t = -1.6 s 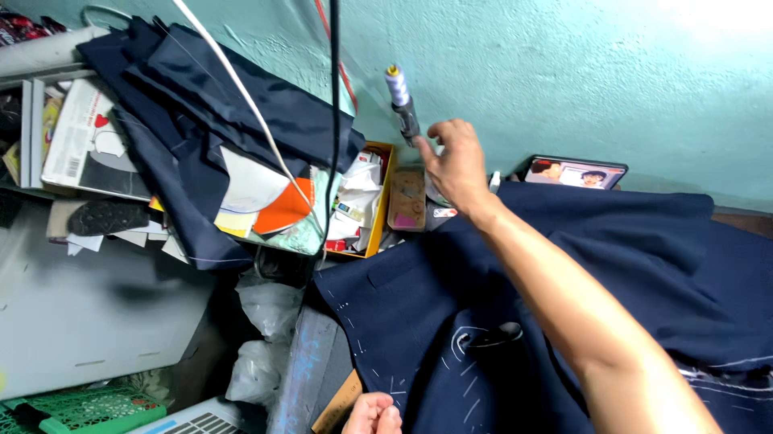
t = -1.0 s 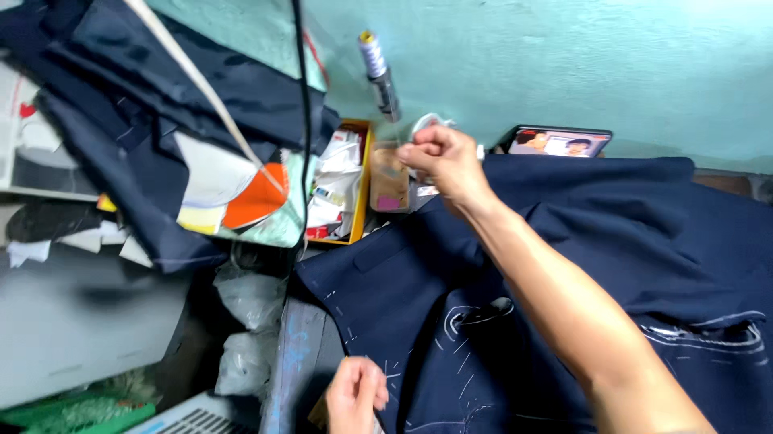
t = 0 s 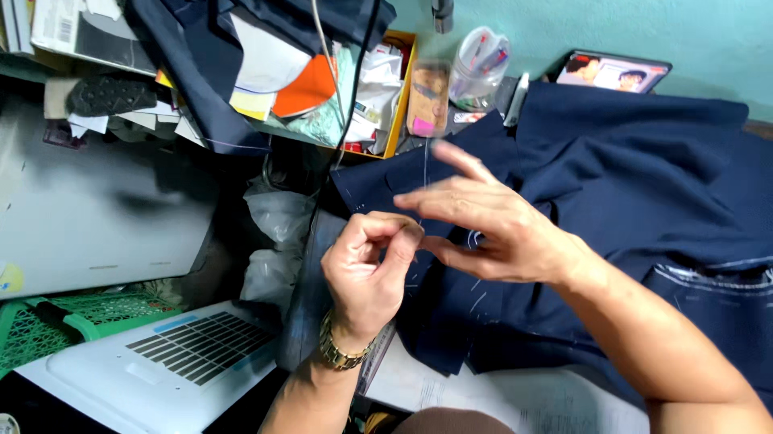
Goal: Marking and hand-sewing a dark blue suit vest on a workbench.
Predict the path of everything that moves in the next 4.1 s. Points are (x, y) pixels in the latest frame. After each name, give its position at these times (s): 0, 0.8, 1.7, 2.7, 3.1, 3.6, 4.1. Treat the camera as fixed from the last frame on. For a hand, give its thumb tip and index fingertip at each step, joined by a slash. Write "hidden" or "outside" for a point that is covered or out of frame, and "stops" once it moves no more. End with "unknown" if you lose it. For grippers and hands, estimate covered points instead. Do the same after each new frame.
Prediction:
white sewing thread: (425, 181) (474, 207) (478, 207) stops
small sewing needle: (420, 225) (470, 281) (481, 286) (485, 289) stops
left hand: (412, 227)/(406, 231) (477, 287)/(467, 284) (489, 293)/(479, 290) (488, 301)/(480, 296) stops
right hand: (417, 237)/(407, 211) (476, 269)/(494, 250) (490, 280)/(507, 247) (498, 285)/(508, 248) stops

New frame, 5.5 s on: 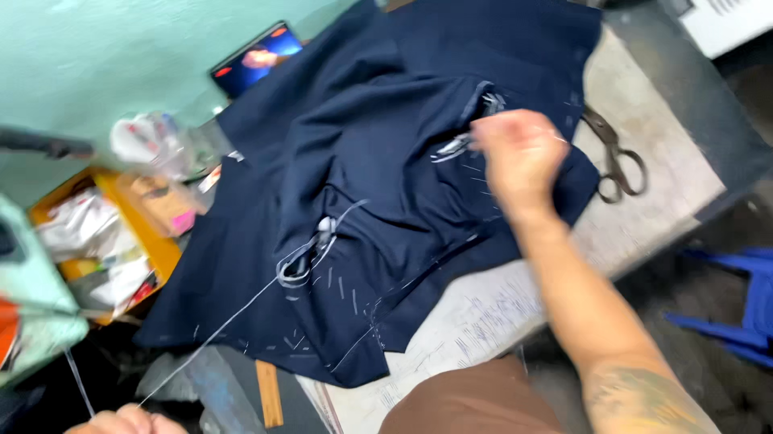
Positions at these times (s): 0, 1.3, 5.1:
large metal tailor's scissors: (611, 151) (560, 171) hidden
white sewing thread: (230, 321) outside hidden
left hand: outside/(64, 432) outside (256, 429)/(246, 417)
right hand: (488, 123)/(488, 126) (515, 89)/(510, 68) outside

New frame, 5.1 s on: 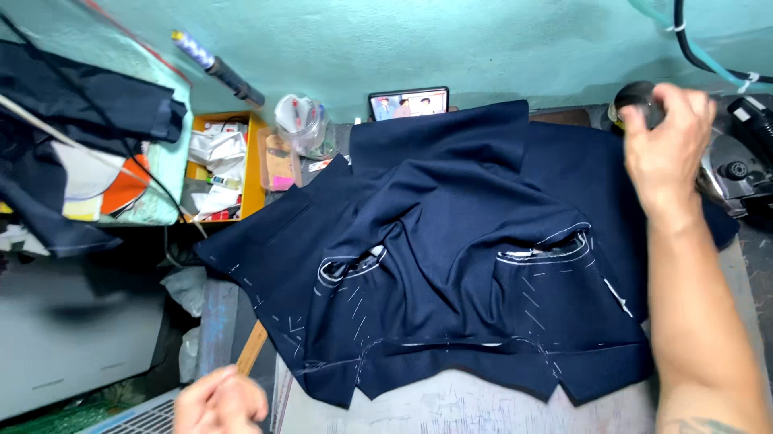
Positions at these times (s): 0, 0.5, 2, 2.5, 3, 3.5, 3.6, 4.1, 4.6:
large metal tailor's scissors: hidden (701, 363) (701, 363) (701, 363) (698, 355) (714, 412) outside outside (700, 371)
white sewing thread: hidden (316, 371) (318, 407) (385, 396) (331, 405) outside outside outside outside
small sewing needle: hidden hidden (212, 364) (236, 373) (315, 417) outside outside outside outside
left hand: (239, 380)/(237, 365) (216, 360)/(214, 351) (199, 367)/(208, 360) (246, 373)/(249, 372) (323, 416)/(323, 419) outside outside outside outside
right hand: (619, 115)/(644, 101) (394, 380)/(384, 351) (426, 425)/(433, 398) (544, 421)/(551, 404) (685, 329)/(712, 329) (746, 360)/(723, 359) (674, 402)/(666, 408) outside (681, 371)/(700, 365)

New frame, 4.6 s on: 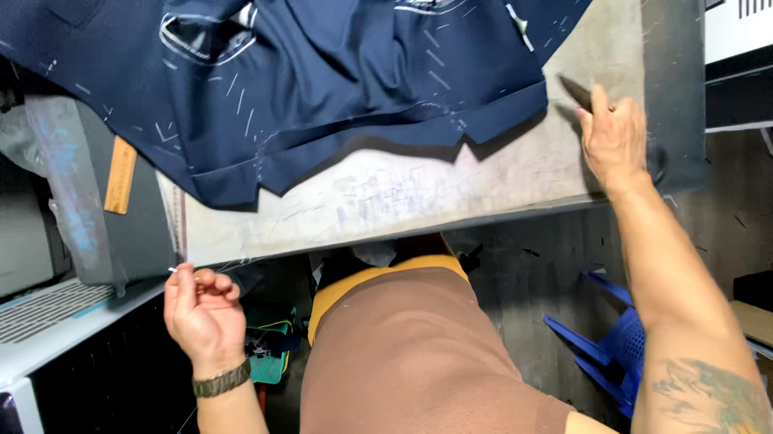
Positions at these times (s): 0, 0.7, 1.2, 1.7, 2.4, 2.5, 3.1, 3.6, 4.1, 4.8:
large metal tailor's scissors: (592, 106) (623, 98) stops
white sewing thread: (236, 263) (435, 222) (353, 191) (189, 130) (238, 182) (278, 177) (258, 183) (252, 170) (258, 179) (233, 188)
small sewing needle: (174, 269) (257, 206) (153, 166) outside (106, 139) (127, 147) (236, 184) (230, 173) (231, 177) (216, 183)
left hand: (188, 270)/(191, 270) (266, 211)/(270, 212) (389, 154)/(404, 150) outside (186, 131)/(200, 118) (259, 187)/(271, 162) (225, 171)/(236, 184) (218, 172)/(228, 187) (219, 182)/(228, 177) (207, 177)/(212, 181)
right hand: (576, 112)/(592, 100) (572, 225)/(566, 217) (428, 210)/(438, 135) (338, 137)/(344, 111) (296, 195)/(305, 165) (293, 181)/(307, 152) (286, 187)/(290, 162) (286, 178)/(291, 141) (280, 184)/(264, 162) (250, 195)/(267, 195)

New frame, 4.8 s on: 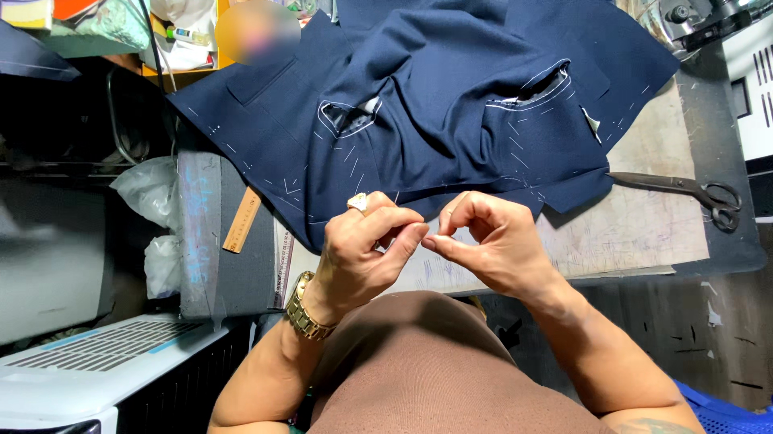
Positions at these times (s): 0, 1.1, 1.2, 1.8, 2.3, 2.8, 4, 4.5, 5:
dark blue suit vest: (435, 87) (435, 87) (435, 87) (435, 87) (435, 87) (435, 87) (421, 202) (403, 216) (400, 240)
white sewing thread: (425, 231) (424, 217) (434, 228) (454, 209) (454, 214) (338, 305) hidden hidden (308, 330)
small sewing needle: (426, 225) hidden hidden (471, 223) (350, 221) hidden hidden hidden hidden
left hand: (421, 220)/(424, 223) (397, 213)/(404, 201) (426, 233)/(431, 218) (465, 226)/(477, 229) (351, 223)/(358, 220) (291, 277)/(274, 260) (299, 354)/(311, 378) (370, 323)/(368, 319) (334, 361)/(337, 351)
right hand: (424, 239)/(443, 239) (451, 221)/(468, 221) (441, 230)/(461, 227) (483, 227)/(492, 224) (532, 187)/(536, 186) (565, 198)/(561, 205) (534, 275)/(523, 292) (478, 297)/(471, 313) (524, 299)/(528, 317)

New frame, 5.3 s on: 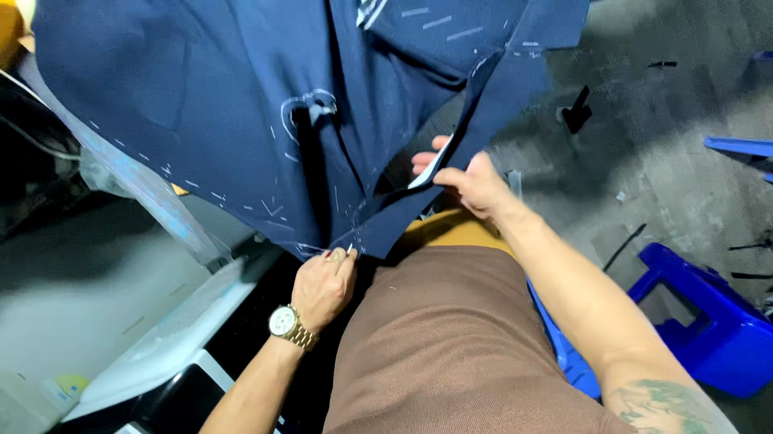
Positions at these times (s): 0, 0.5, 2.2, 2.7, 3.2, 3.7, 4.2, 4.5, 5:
dark blue suit vest: (332, 78) (331, 60) outside (297, 4) (322, 15) (333, 43) (337, 65) (338, 66) (339, 71)
white sewing thread: (312, 247) hidden hidden hidden hidden (152, 42) (299, 131) (300, 139) (301, 144)
small sewing needle: hidden hidden (198, 64) (191, 62) (184, 60) (155, 44) (370, 129) (375, 136) (376, 128)
left hand: (354, 261)/(354, 252) (352, 213)/(359, 197) (217, 63)/(209, 50) (200, 65)/(186, 40) (200, 64)/(167, 50) (172, 49)/(173, 58) (358, 131)/(366, 131) (367, 140)/(372, 135) (365, 139)/(372, 133)
right hand: (430, 176)/(433, 144) (399, 140)/(423, 115) outside (526, 50)/(521, 80) (431, 159)/(438, 128) (404, 144)/(427, 129) (401, 131)/(424, 118) stops

